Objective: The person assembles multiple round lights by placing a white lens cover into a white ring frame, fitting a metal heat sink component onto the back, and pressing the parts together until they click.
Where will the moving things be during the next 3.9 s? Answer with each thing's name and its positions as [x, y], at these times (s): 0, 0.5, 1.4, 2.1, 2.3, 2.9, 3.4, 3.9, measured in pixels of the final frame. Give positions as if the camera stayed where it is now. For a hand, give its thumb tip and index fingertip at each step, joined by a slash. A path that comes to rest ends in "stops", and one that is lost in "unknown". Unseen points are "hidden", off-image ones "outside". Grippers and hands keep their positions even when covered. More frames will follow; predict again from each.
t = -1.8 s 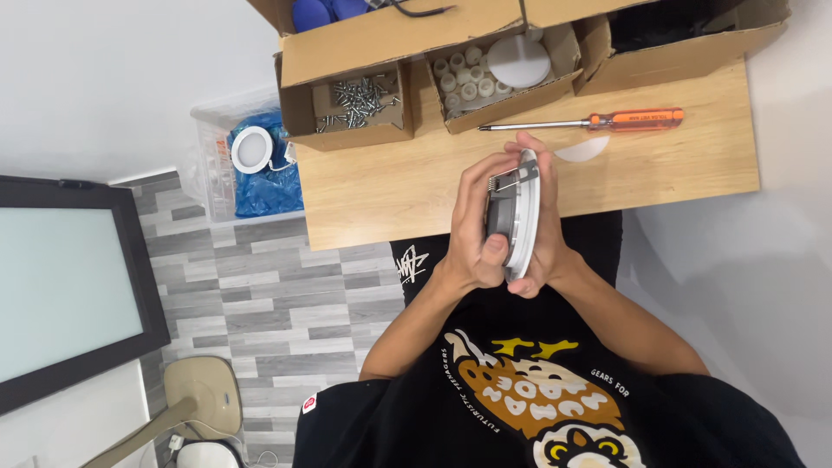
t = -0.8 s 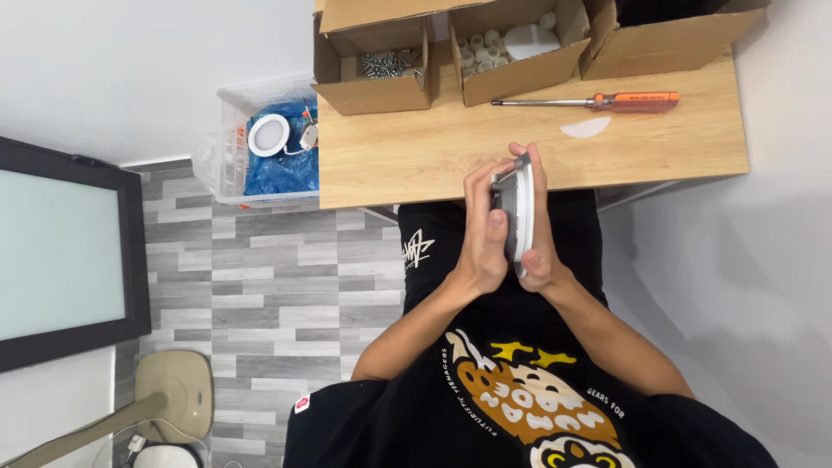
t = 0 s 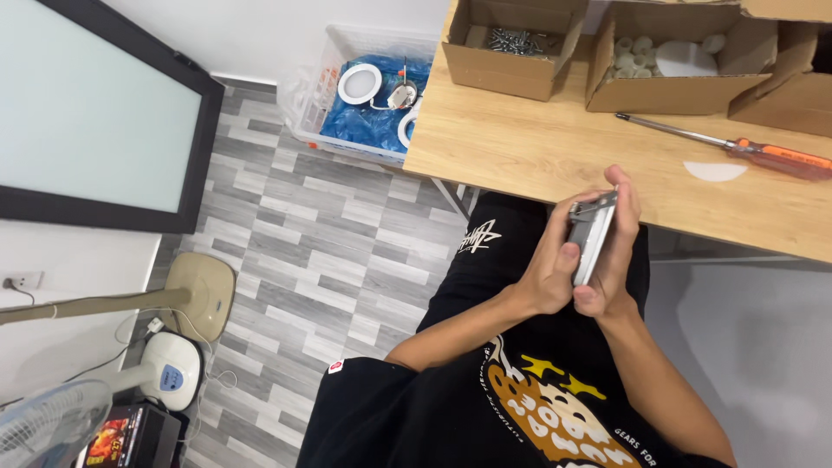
white round downlight with metal clips: [591, 237] [606, 238] [359, 111] [337, 111] [341, 125] [345, 127] [357, 110] [357, 110]
left hand: [574, 248]/[596, 194] [591, 268]/[601, 190] [312, 122]/[322, 102] [340, 119]/[345, 116] [348, 127]/[349, 125] [363, 117]/[369, 128] outside outside
right hand: [575, 297]/[629, 182] [595, 299]/[647, 175] [655, 196]/[678, 161] [637, 182]/[658, 171] [629, 186]/[657, 172] [633, 181]/[659, 169] [635, 179]/[664, 165] [639, 182]/[666, 165]

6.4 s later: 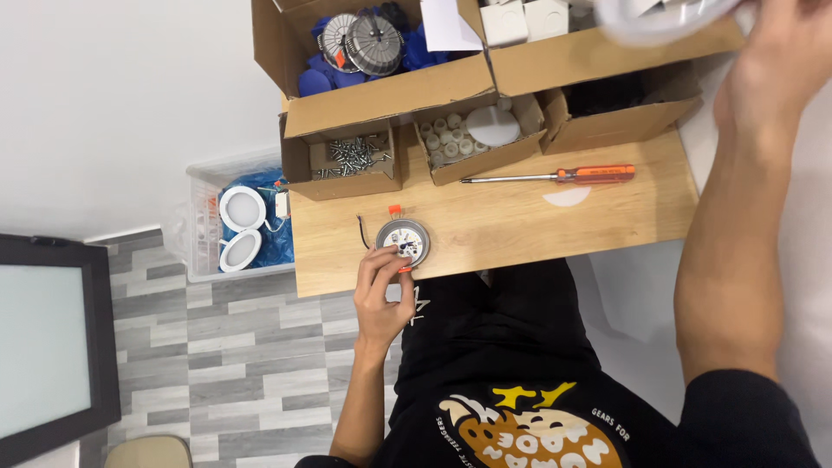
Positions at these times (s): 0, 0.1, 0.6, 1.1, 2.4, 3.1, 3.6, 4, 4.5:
white ring frame: [670, 10] [617, 77] [503, 225] [505, 227] [506, 229] [521, 229] [521, 229] [522, 210] [514, 215]
white lens cover disc: [493, 126] [493, 126] [493, 126] [493, 126] hidden [527, 169] [513, 221] [508, 229] [505, 233]
left hand: [403, 267]/[409, 262] [404, 271]/[409, 262] [509, 289]/[506, 270] [504, 270]/[503, 256] [502, 271]/[501, 260] [508, 258]/[497, 234] [536, 250]/[509, 193] [526, 256]/[500, 205] [522, 258]/[499, 210]
right hand: outside [686, 53]/[688, 48] [533, 203]/[523, 188] [506, 178]/[498, 171] [489, 111]/[486, 117] [546, 159]/[557, 148] [528, 211]/[534, 193] [554, 194]/[547, 194] [580, 190]/[557, 201]

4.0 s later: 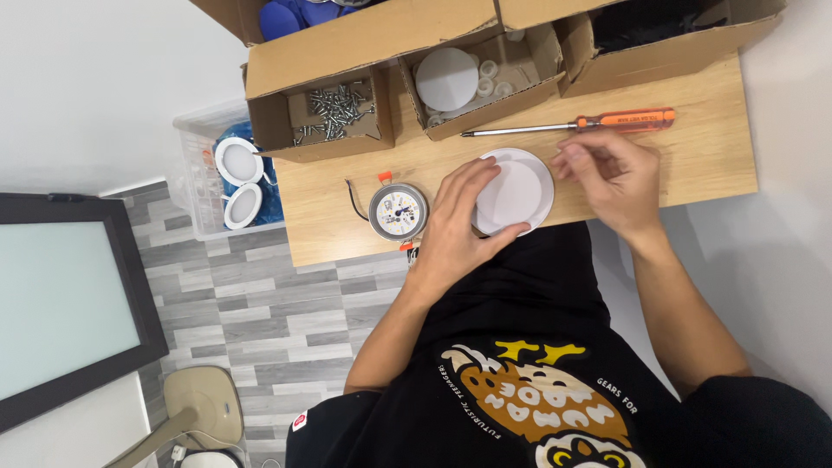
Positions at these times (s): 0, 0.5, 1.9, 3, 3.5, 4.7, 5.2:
metal heat sink with orange clips: [398, 212] [398, 212] [398, 212] [385, 234] [410, 249] [511, 188] [506, 188]
left hand: [528, 223]/[498, 166] [524, 223]/[499, 169] [513, 213]/[510, 199] [416, 258]/[378, 207] [436, 285]/[402, 221] [496, 211]/[492, 163] [492, 205]/[487, 168]
right hand: [566, 146]/[558, 146] [599, 140]/[570, 152] [587, 147]/[560, 156] [573, 146]/[561, 155] [545, 175]/[542, 176] [534, 184]/[523, 151] [519, 187]/[513, 162]

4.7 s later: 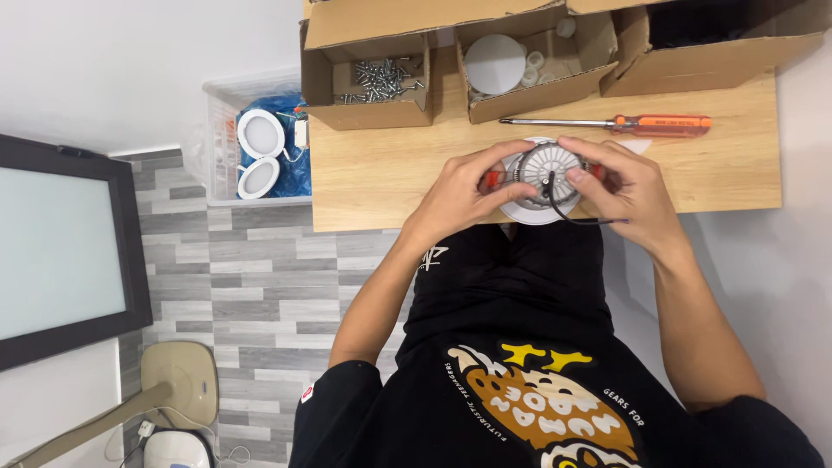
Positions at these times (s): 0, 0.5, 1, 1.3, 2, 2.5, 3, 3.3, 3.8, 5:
metal heat sink with orange clips: [547, 175] [540, 177] [538, 176] [538, 177] [561, 184] [550, 186] [552, 189] [579, 233] [568, 243] hidden
white ring frame: [538, 190] [537, 184] [536, 182] [535, 183] [550, 184] [562, 182] [569, 185] [608, 235] [599, 243] [498, 213]
left hand: [531, 195]/[533, 147] [525, 191]/[524, 156] [523, 192]/[522, 158] [524, 194]/[520, 158] [560, 208]/[586, 140] [566, 203]/[570, 163] [569, 214]/[574, 170] [611, 263]/[615, 200] [578, 261]/[596, 203] [456, 207]/[493, 178]
right hand: [570, 173]/[563, 141] [554, 176]/[552, 151] [553, 177]/[549, 152] [552, 179]/[550, 156] [551, 184]/[580, 173] [605, 176]/[607, 161] [653, 171]/[638, 161] [575, 311]/[639, 174] [603, 296]/[608, 158] [521, 218]/[525, 162]

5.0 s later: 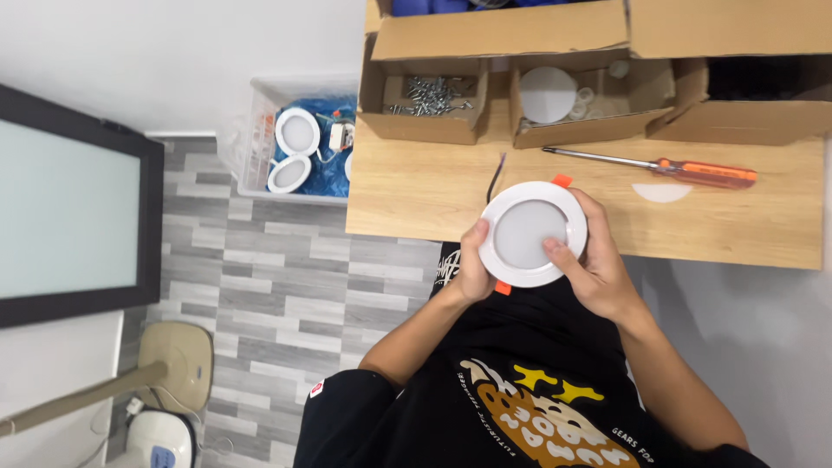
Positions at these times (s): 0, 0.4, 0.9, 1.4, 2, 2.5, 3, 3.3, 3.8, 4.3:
white ring frame: [533, 234] [507, 233] [471, 239] [395, 244] [267, 126] [294, 128] stops
white lens cover disc: [530, 234] [508, 235] [474, 243] [396, 246] [268, 127] [294, 130] stops
left hand: [490, 222]/[529, 199] [468, 228]/[489, 198] [431, 240]/[440, 214] [369, 224]/[375, 212] [265, 146]/[264, 147] [297, 148]/[289, 147] [276, 140]/[268, 140] [243, 23]/[236, 12] outside outside
right hand: [556, 241]/[567, 188] [539, 241]/[549, 198] [502, 259]/[507, 214] [497, 257]/[499, 218] [511, 210]/[514, 208] [497, 208]/[497, 206] [505, 207]/[507, 204] [513, 218]/[513, 210] [517, 222]/[519, 217] [518, 229]/[516, 218]

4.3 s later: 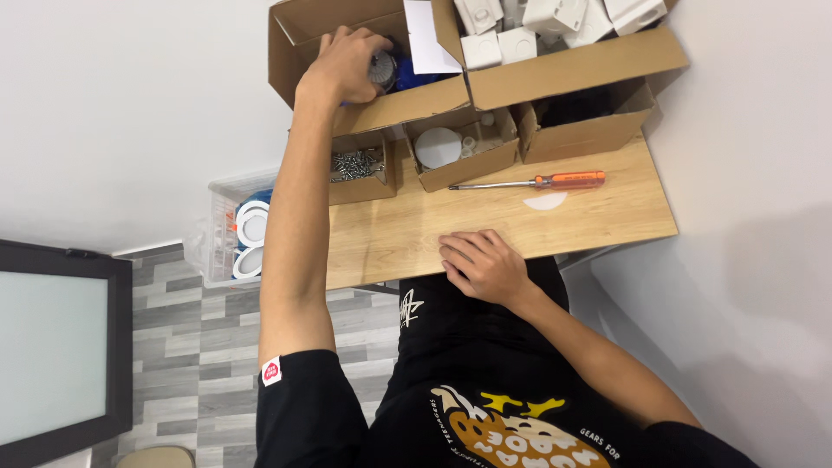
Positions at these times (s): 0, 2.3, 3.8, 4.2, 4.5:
metal heat sink with orange clips: [380, 69] [378, 235] [386, 234] stops
white ring frame: hidden [584, 66] [484, 237] stops
left hand: [372, 89]/[388, 46] [393, 253]/[356, 226] [488, 271]/[484, 260] stops
right hand: [444, 259]/[440, 251] [633, 9]/[645, 15] [442, 161]/[433, 157] [427, 144]/[446, 154] [433, 163]/[442, 139]

